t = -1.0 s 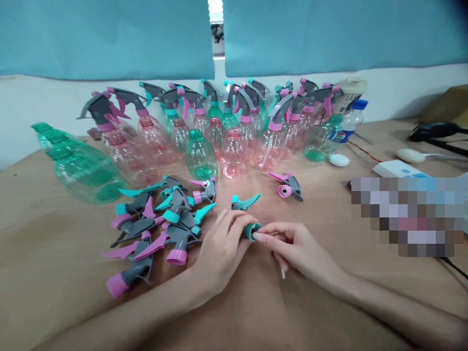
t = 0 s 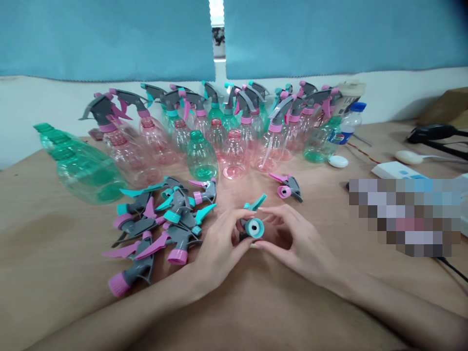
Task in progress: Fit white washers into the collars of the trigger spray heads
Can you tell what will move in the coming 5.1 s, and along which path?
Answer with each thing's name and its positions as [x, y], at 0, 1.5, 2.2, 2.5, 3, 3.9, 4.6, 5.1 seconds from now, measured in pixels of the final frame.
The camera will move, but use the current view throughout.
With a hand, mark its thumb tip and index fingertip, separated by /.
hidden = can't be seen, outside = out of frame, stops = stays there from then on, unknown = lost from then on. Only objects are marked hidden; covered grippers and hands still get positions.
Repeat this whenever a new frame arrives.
teal and grey trigger spray head: [250, 224] [302, 191] [307, 192] stops
teal and grey trigger spray head: [190, 219] [190, 219] [248, 236] [242, 225] [251, 229] [282, 286] [269, 243] [268, 255]
small white washer: hidden hidden hidden hidden hidden hidden [269, 231] [263, 245]
left hand: [252, 238]/[255, 220] [238, 225]/[235, 212] [264, 278]/[275, 281] [254, 252]/[268, 250] [244, 243]/[257, 243] [245, 235]/[249, 232] [262, 250]/[261, 230] [265, 254]/[260, 237]
right hand: [260, 243]/[259, 217] [298, 195]/[293, 179] [269, 219]/[263, 211] [266, 233]/[249, 221] [262, 240]/[254, 218] [261, 281]/[283, 257] [272, 246]/[263, 221] [270, 261]/[263, 235]

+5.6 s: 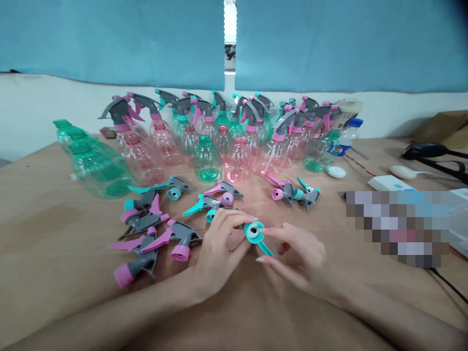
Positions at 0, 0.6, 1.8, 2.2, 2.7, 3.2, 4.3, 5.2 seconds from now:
teal and grey trigger spray head: [254, 239] [261, 235] [264, 240] [265, 240] [266, 240] [259, 234] [269, 249] [269, 244]
small white washer: [253, 231] [261, 229] [267, 239] [271, 238] [276, 236] [292, 210] [275, 245] [271, 239]
left hand: [252, 234]/[255, 225] [254, 236]/[266, 219] [260, 243]/[272, 231] [261, 243]/[274, 234] [264, 241]/[274, 223] [263, 235]/[263, 215] [267, 255]/[278, 233] [264, 247]/[274, 229]
right hand: [268, 256]/[262, 235] [267, 252]/[261, 228] [270, 252]/[268, 238] [268, 251]/[268, 245] [278, 236]/[280, 243] [288, 218]/[286, 213] [275, 245]/[302, 265] [281, 249]/[277, 243]

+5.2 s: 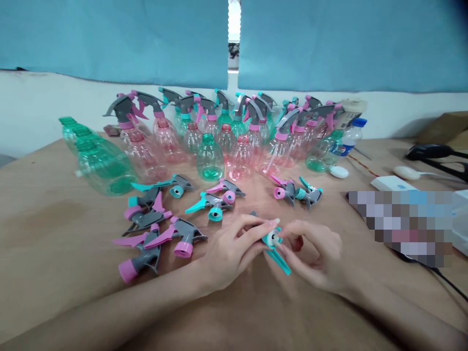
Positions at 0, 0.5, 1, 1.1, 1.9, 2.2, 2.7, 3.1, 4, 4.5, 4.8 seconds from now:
teal and grey trigger spray head: [271, 242] [271, 244] [270, 248] [270, 248] [267, 238] [265, 237] [298, 195] [295, 211] [311, 215] stops
pink and grey trigger spray head: [230, 188] [230, 188] [230, 188] [230, 188] [230, 188] [230, 188] [230, 188] [230, 188] [272, 225] [274, 250] [271, 250]
small white washer: [273, 237] [273, 238] [272, 236] [272, 235] [272, 231] [270, 236] [301, 197] hidden hidden hidden hidden
left hand: [267, 244]/[276, 227] [266, 244]/[277, 226] [268, 246]/[280, 229] [268, 246]/[279, 229] [264, 241]/[275, 220] [265, 243]/[269, 223] [253, 230]/[263, 220] [251, 225]/[250, 204] [261, 243]/[276, 239] [267, 253]/[282, 239] [269, 250]/[271, 220]
right hand: [283, 246]/[279, 240] [283, 247]/[278, 237] [280, 247]/[274, 238] [280, 245]/[274, 238] [279, 247]/[272, 237] [269, 253]/[270, 222] [298, 207]/[298, 188] [289, 218]/[284, 207] [277, 227]/[274, 199] [269, 246]/[262, 228] [263, 249]/[261, 243]

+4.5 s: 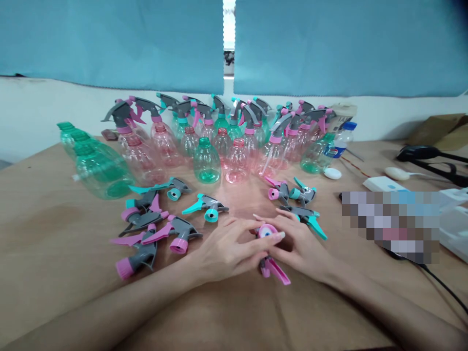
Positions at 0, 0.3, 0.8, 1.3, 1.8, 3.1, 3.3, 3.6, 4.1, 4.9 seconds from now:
pink and grey trigger spray head: [267, 249] [264, 249] [263, 250] [239, 222] [250, 229] [252, 231] [252, 231] [249, 232] [251, 234] [255, 235]
small white washer: [267, 232] [265, 235] [263, 237] [242, 222] [255, 231] [259, 235] [258, 231] [257, 231] [260, 235] [262, 238]
left hand: [262, 253]/[276, 239] [264, 250]/[265, 221] [266, 253]/[267, 233] [251, 228]/[246, 216] [260, 240]/[260, 224] [258, 237]/[262, 226] [262, 238]/[260, 225] [264, 239]/[258, 227] [264, 244]/[261, 227] [261, 243]/[263, 232]
right hand: [264, 246]/[257, 229] [258, 250]/[257, 244] [260, 250]/[263, 250] [274, 220]/[267, 216] [265, 235]/[257, 219] [260, 243]/[259, 242] [263, 243]/[259, 234] [262, 243]/[256, 231] [260, 246]/[256, 235] [259, 251]/[261, 238]

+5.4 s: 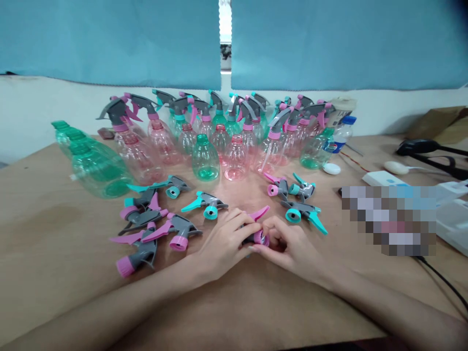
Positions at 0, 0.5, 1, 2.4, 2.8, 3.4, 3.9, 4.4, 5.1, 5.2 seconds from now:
pink and grey trigger spray head: [254, 234] [252, 228] [247, 223] [252, 230] [251, 229] [251, 230] [251, 232] [250, 232] [254, 233] [255, 233]
small white washer: [263, 237] [262, 232] [276, 214] [262, 232] stops
left hand: [262, 246]/[263, 236] [264, 241]/[263, 225] [257, 232]/[257, 222] [265, 243]/[265, 225] [263, 242]/[263, 224] [263, 242]/[263, 226] [262, 242]/[262, 226] [261, 239]/[262, 226] [263, 240]/[266, 226] [264, 241]/[268, 227]
right hand: [255, 248]/[263, 242] [261, 231]/[269, 241] [277, 216]/[271, 214] [270, 233]/[266, 225] [271, 236]/[266, 234] [270, 241]/[263, 234] [268, 241]/[261, 235] [263, 236]/[260, 235] [261, 237]/[270, 231] [259, 234]/[269, 230]

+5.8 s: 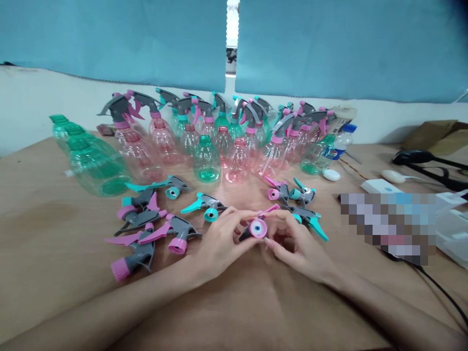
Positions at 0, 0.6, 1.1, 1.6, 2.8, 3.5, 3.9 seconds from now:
pink and grey trigger spray head: [254, 228] [260, 234] [283, 215] [308, 206] [329, 208] stops
teal and grey trigger spray head: [208, 203] [208, 203] [208, 203] [208, 203] [246, 219] [249, 225] [258, 235]
small white washer: [258, 228] [258, 228] [282, 211] hidden hidden hidden hidden
left hand: [262, 238]/[261, 219] [261, 238]/[257, 219] [255, 231]/[258, 227] [251, 230]/[244, 219] [241, 230]/[260, 227] [247, 230]/[258, 221] [257, 243]/[265, 225]
right hand: [269, 241]/[263, 222] [263, 255]/[255, 225] [281, 219]/[280, 207] [302, 205]/[297, 191] [285, 211]/[289, 190] [265, 237]/[260, 220] [261, 250]/[261, 216]

